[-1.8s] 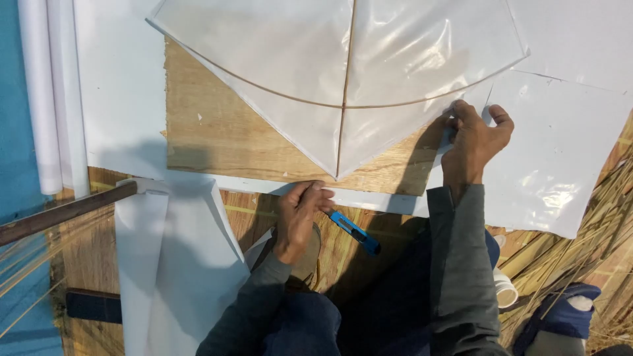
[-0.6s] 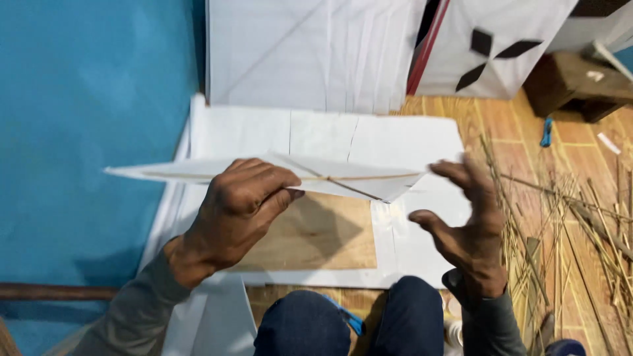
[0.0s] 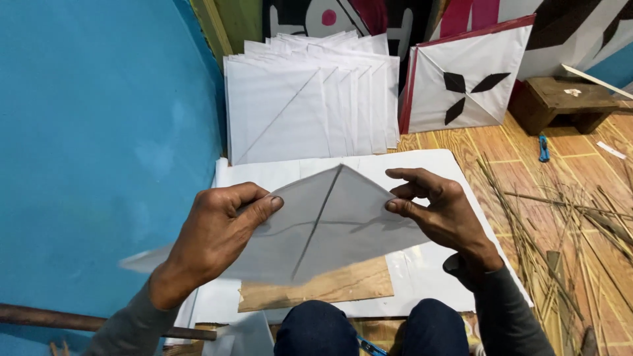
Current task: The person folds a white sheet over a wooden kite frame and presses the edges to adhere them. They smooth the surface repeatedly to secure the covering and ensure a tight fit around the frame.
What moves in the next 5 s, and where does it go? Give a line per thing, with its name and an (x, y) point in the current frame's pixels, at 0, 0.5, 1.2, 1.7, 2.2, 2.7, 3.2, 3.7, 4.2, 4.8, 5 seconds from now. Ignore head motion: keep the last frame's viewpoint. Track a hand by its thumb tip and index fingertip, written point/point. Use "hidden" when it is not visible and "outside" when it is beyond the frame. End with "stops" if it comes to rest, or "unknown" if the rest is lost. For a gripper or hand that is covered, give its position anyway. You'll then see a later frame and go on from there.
white diamond kite with bamboo frame: (315, 227) (325, 247) (341, 258) (342, 257) (341, 256) (339, 257) (338, 256) (339, 254) (351, 260) (342, 195) (316, 178)
left hand: (278, 202)/(269, 224) (286, 191)/(286, 207) (304, 195)/(308, 194) (305, 197)/(312, 201) (307, 196)/(313, 201) (303, 197)/(311, 198) (301, 198)/(310, 199) (314, 192)/(317, 196) (342, 191)/(345, 192) (205, 243)/(212, 235) (168, 249)/(168, 236)
right hand: (388, 207)/(388, 174) (390, 201)/(392, 171) (380, 210)/(380, 182) (380, 212)/(381, 185) (379, 211)/(380, 184) (379, 211)/(379, 185) (378, 212)/(377, 185) (379, 212)/(380, 184) (340, 218)/(326, 176) (325, 156)/(326, 122) (300, 135)/(308, 105)

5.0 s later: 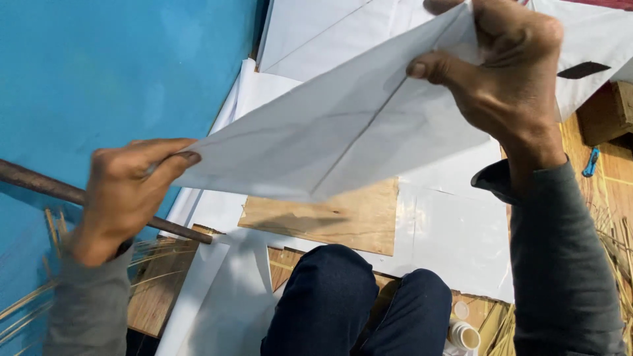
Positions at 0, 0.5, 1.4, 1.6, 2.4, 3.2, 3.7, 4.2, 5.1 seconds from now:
white diamond kite with bamboo frame: (368, 124) (282, 174) (311, 131) (311, 131) (316, 145) (314, 155) (320, 159) (320, 161) (325, 162)
left hand: (192, 158)/(195, 143) (281, 236)/(285, 220) (295, 215)/(295, 216) (308, 201)/(310, 206) (327, 202)/(328, 209) (252, 215)/(254, 216) (280, 220)/(284, 220) (286, 224)/(284, 221) (257, 219)/(253, 223)
right hand: (400, 63)/(433, 22) (392, 199)/(373, 187) (355, 209)/(367, 204) (355, 210)/(365, 204) (333, 209)/(335, 186) (339, 213)/(335, 198) (333, 216)/(327, 201) (329, 222)/(328, 209) (336, 222)/(337, 210)

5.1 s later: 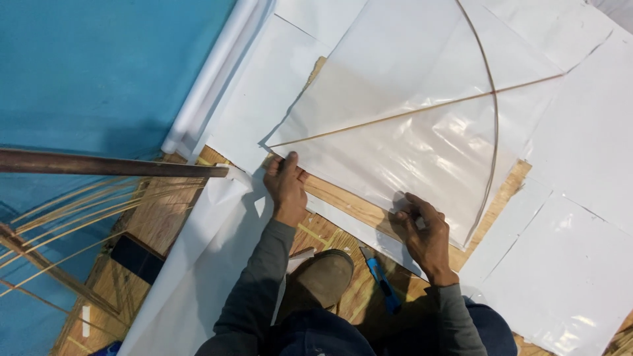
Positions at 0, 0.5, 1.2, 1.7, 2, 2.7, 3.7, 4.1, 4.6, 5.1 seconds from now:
white diamond kite with bamboo frame: (420, 109) (423, 110) (421, 107) (425, 107) (428, 108) (425, 115) (445, 115) stops
left hand: (293, 155)/(287, 157) (272, 150)/(271, 152) (272, 153)/(278, 154) (277, 163)/(277, 152) (325, 181)/(327, 169) (351, 193)/(354, 188) (485, 219)/(502, 211) (478, 219)/(496, 209) stops
right hand: (399, 214)/(408, 197) (361, 171)/(363, 144) (344, 157)/(354, 124) (346, 156)/(354, 124) (347, 156)/(357, 122) (435, 208)/(462, 181) (482, 239)/(519, 232) (484, 240)/(521, 233) (484, 233)/(517, 229) (486, 233)/(516, 230)

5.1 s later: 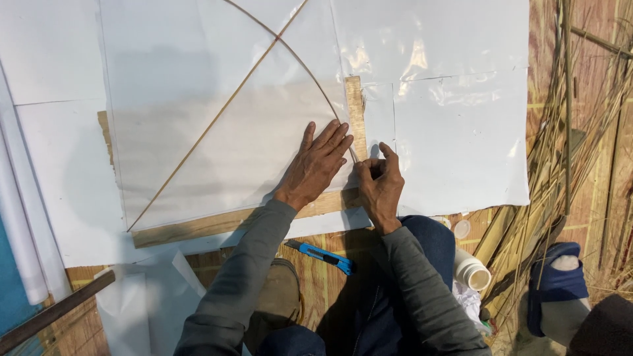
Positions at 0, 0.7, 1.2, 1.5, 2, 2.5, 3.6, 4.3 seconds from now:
right hand: (362, 164)/(382, 143) (385, 178)/(406, 155) (460, 296)/(474, 281) (460, 291)/(471, 276) (457, 257)/(473, 248) (365, 185)/(350, 165) (365, 175)/(353, 171) (362, 187)/(358, 184)

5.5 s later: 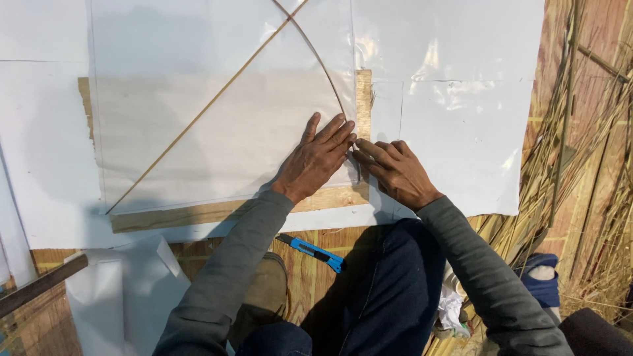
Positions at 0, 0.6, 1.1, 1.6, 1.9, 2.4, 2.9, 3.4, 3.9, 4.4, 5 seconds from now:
left hand: (347, 154)/(355, 135) (347, 154)/(354, 134) (347, 155)/(354, 136) (348, 155)/(356, 136) (350, 155)/(356, 136) (346, 153)/(355, 136) (337, 149)/(356, 127) stops
right hand: (370, 165)/(358, 158) (374, 182)/(359, 177) (369, 190)/(359, 187) (374, 182)/(377, 147) (373, 187)/(373, 155) (365, 187)/(372, 154) (355, 113)/(397, 81) (365, 126)/(395, 91) (368, 136)/(387, 100) (376, 144)/(394, 113) (395, 160)/(420, 141)

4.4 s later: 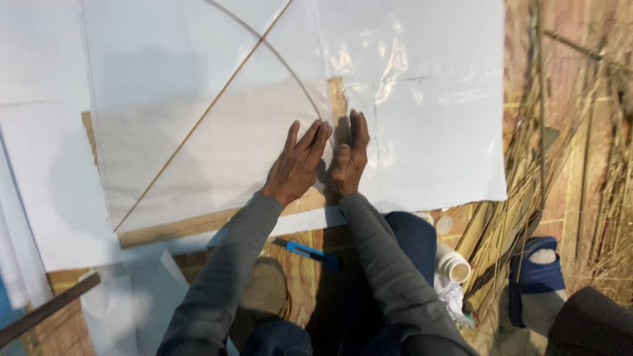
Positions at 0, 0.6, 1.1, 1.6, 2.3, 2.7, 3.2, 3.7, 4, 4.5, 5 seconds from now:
left hand: (317, 153)/(331, 128) (315, 154)/(337, 133) (318, 151)/(329, 132) (325, 163)/(334, 141) (331, 166)/(340, 145) (323, 181)/(329, 157) (302, 200)/(306, 186) (296, 199)/(295, 192) (294, 198)/(294, 192) (292, 196)/(292, 190) (311, 185)/(307, 182)
right hand: (348, 145)/(363, 115) (367, 158)/(390, 138) (326, 120)/(352, 87) (368, 122)/(382, 99) (396, 127)/(386, 109) (356, 180)/(364, 161) (348, 179)/(367, 159) (330, 197)/(346, 158) (339, 192)/(348, 158) (346, 180)/(338, 157) (348, 176)/(344, 152)

